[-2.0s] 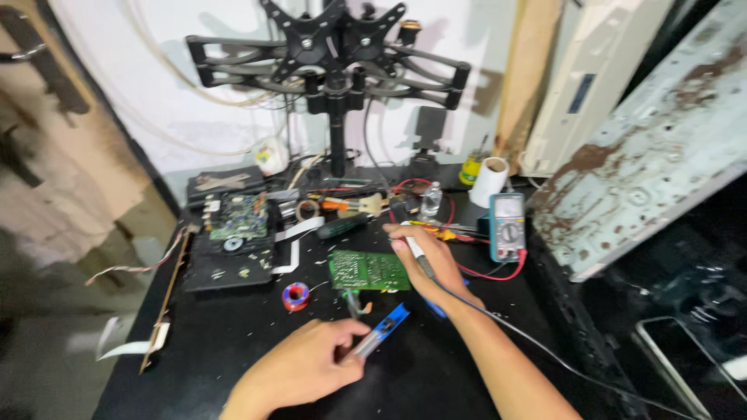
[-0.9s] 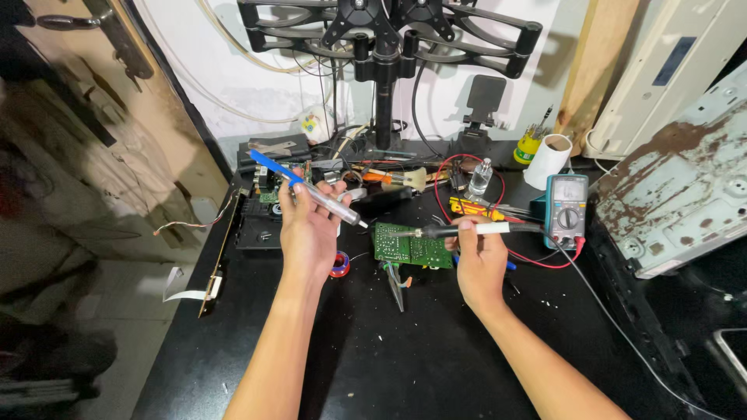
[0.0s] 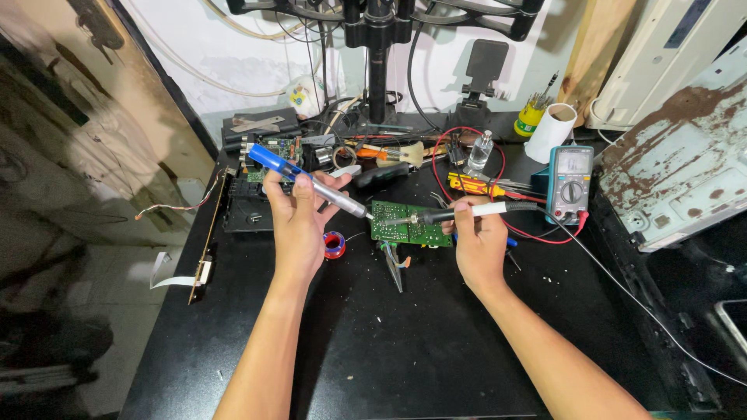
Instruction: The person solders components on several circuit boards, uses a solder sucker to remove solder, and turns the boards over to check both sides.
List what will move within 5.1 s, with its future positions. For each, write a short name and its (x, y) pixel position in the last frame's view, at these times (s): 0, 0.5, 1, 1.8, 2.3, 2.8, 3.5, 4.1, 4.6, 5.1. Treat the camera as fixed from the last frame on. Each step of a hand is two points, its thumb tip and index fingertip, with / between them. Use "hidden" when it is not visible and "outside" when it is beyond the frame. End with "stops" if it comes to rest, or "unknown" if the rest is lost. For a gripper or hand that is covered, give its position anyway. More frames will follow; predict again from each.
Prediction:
blue and silver solder sucker: (312, 183) (315, 187) (315, 189) (322, 192) (328, 194) (298, 193) (296, 202) (299, 201) (309, 190) (313, 189)
left hand: (302, 178)/(296, 165) (306, 179)/(298, 171) (311, 181)/(300, 172) (321, 185)/(311, 175) (327, 186)/(317, 179) (278, 181)/(287, 166) (264, 185)/(290, 201) (279, 189)/(293, 198) (298, 180)/(308, 171) (305, 182)/(305, 169)

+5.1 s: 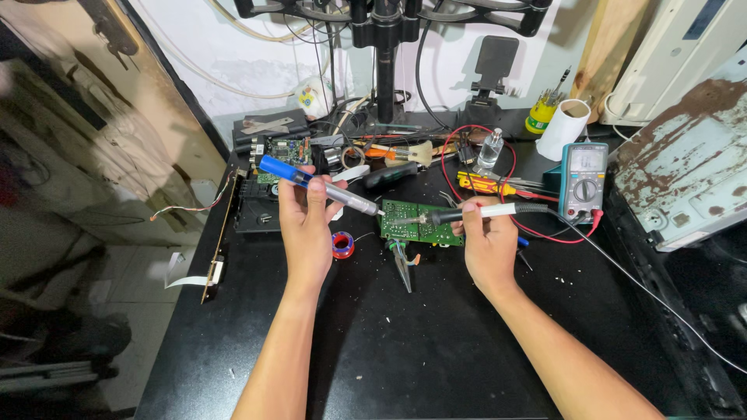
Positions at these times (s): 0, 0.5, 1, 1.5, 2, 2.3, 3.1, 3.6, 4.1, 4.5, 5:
blue and silver solder sucker: (321, 188) (329, 190) (337, 193) (334, 191) (327, 190) (330, 190) (337, 194) (338, 194) (344, 197) (348, 199) (302, 198)
left hand: (313, 181)/(313, 169) (326, 182)/(325, 173) (338, 186)/(336, 177) (336, 186)/(332, 176) (327, 184)/(323, 173) (329, 185)/(325, 175) (340, 190)/(336, 180) (340, 190)/(335, 181) (348, 192)/(344, 185) (353, 192)/(347, 186) (245, 188)/(303, 190)

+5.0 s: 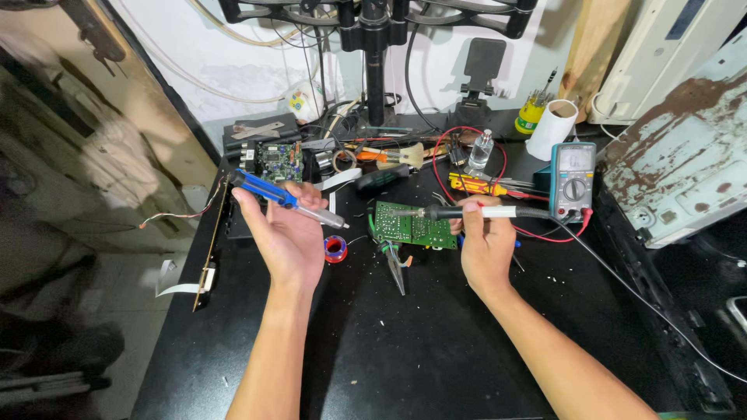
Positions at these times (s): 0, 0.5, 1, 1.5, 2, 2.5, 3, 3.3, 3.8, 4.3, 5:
blue and silver solder sucker: (292, 203) (284, 212) (296, 212) (298, 205) (304, 198) (339, 239) (379, 241) (387, 262) (385, 269) (392, 281) (392, 281)
white-handled soldering iron: (463, 211) (466, 212) (465, 212) (460, 215) (456, 217) (437, 209) (451, 199) (496, 173) (485, 176) (460, 186) (460, 190)
green circuit board: (416, 226) (416, 226) (416, 226) (416, 226) (416, 226) (410, 227) (423, 210) (464, 189) (438, 193) (428, 212) (417, 233)
left hand: (234, 194)/(292, 195) (258, 191)/(293, 210) (290, 195)/(303, 208) (289, 187)/(302, 186) (297, 185)/(299, 173) (339, 202)/(343, 212) (374, 221)/(348, 212) (385, 234)/(350, 214) (387, 221)/(370, 210) (387, 219)/(390, 208) (377, 217)/(385, 210)
right hand: (469, 204)/(463, 206) (472, 203)/(466, 205) (473, 204)/(466, 206) (466, 205)/(462, 209) (461, 208)/(456, 210) (431, 218)/(430, 204) (421, 238)/(434, 202) (479, 196)/(487, 177) (456, 214)/(474, 182) (422, 238)/(452, 195) (433, 223)/(444, 201)

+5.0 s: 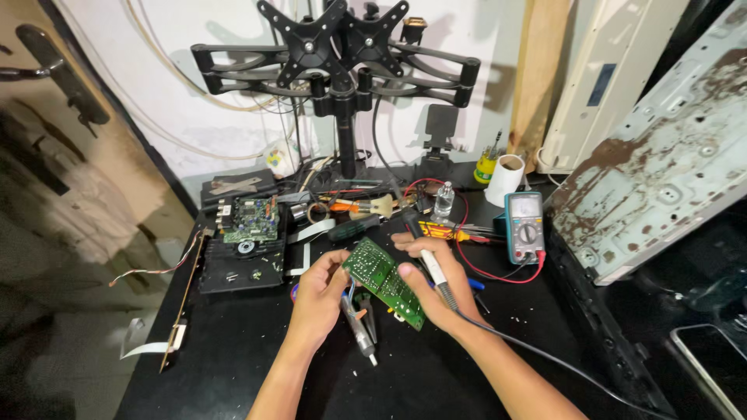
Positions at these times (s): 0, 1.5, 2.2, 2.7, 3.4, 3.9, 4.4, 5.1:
white-handled soldering iron: (420, 240) (404, 256) (414, 253) (420, 249) (410, 252) (419, 249) (427, 266) (430, 265)
green circuit board: (385, 281) (369, 287) (382, 274) (383, 279) (380, 271) (369, 275) (361, 284) (359, 284)
left hand: (348, 267)/(355, 260) (353, 265)/(347, 250) (365, 261)/(363, 251) (361, 259)/(360, 249) (324, 251)/(351, 232) (337, 252)/(350, 236) (330, 253)/(344, 239) (325, 250)/(343, 239)
right hand: (398, 272)/(407, 250) (396, 278)/(400, 252) (413, 272)/(413, 248) (398, 275)/(414, 247) (373, 299)/(400, 255) (406, 265)/(407, 244) (423, 270)/(419, 251) (428, 266)/(422, 253)

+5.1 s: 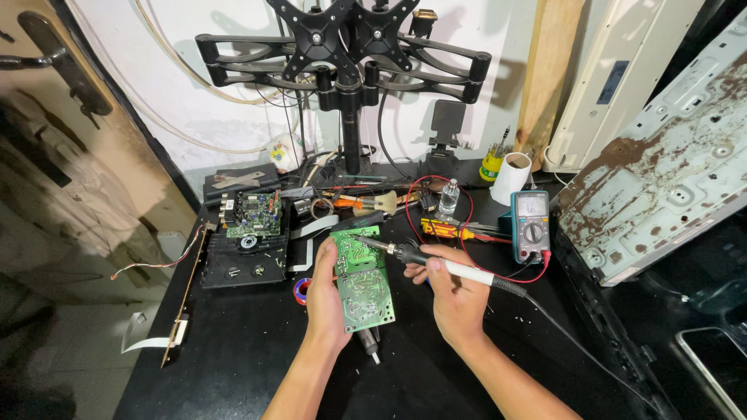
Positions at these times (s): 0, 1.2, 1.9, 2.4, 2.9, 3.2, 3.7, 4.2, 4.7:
white-handled soldering iron: (434, 261) (425, 264) (428, 264) (437, 263) (404, 249) (411, 251) (402, 256) stops
green circuit board: (362, 279) (362, 278) (360, 276) (362, 277) (375, 263) (388, 259) (379, 269) stops
left hand: (329, 245)/(346, 234) (329, 245)/(345, 235) (327, 246)/(341, 239) (334, 247)/(348, 244) (349, 252)/(354, 237) (341, 245)/(357, 234) (345, 256)/(343, 241) stops
right hand: (432, 263)/(426, 250) (424, 265)/(419, 253) (426, 266)/(420, 251) (431, 261)/(428, 250) (370, 304)/(396, 246) (375, 300)/(399, 246) (374, 309)/(390, 256) stops

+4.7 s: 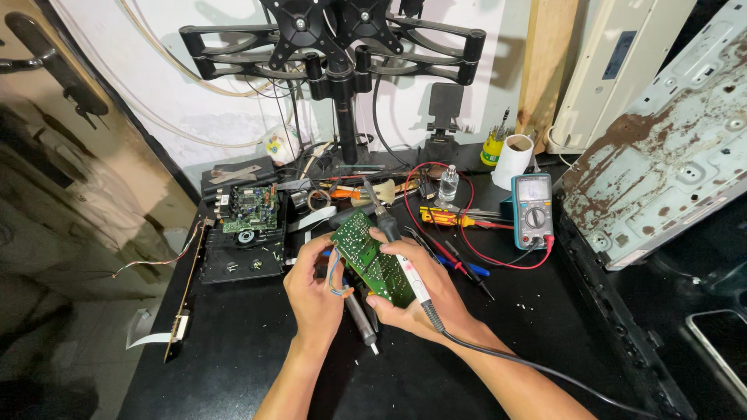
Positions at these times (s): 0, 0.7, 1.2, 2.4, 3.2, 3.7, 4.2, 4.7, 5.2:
white-handled soldering iron: (397, 246) (406, 240) (412, 240) (397, 245) (431, 239) (435, 237) (439, 239) (455, 231) (452, 231)
green circuit board: (375, 261) (388, 261) (384, 257) (382, 262) (380, 264) (391, 273) (384, 262) (388, 263) (393, 268)
left hand: (343, 253)/(336, 238) (367, 258)/(353, 249) (362, 259)/(357, 245) (353, 266)/(357, 259) (350, 261)/(350, 257) (358, 264)/(364, 259) (353, 257)/(360, 253) (355, 258)/(363, 256) (362, 259)/(369, 258)
right hand: (373, 305)/(385, 248) (419, 288)/(404, 241) (409, 285)/(406, 242) (394, 294)/(390, 250) (429, 244)/(416, 226) (434, 236)/(422, 221) (437, 239)/(423, 227) (460, 219)/(440, 228) (458, 220)/(438, 230)

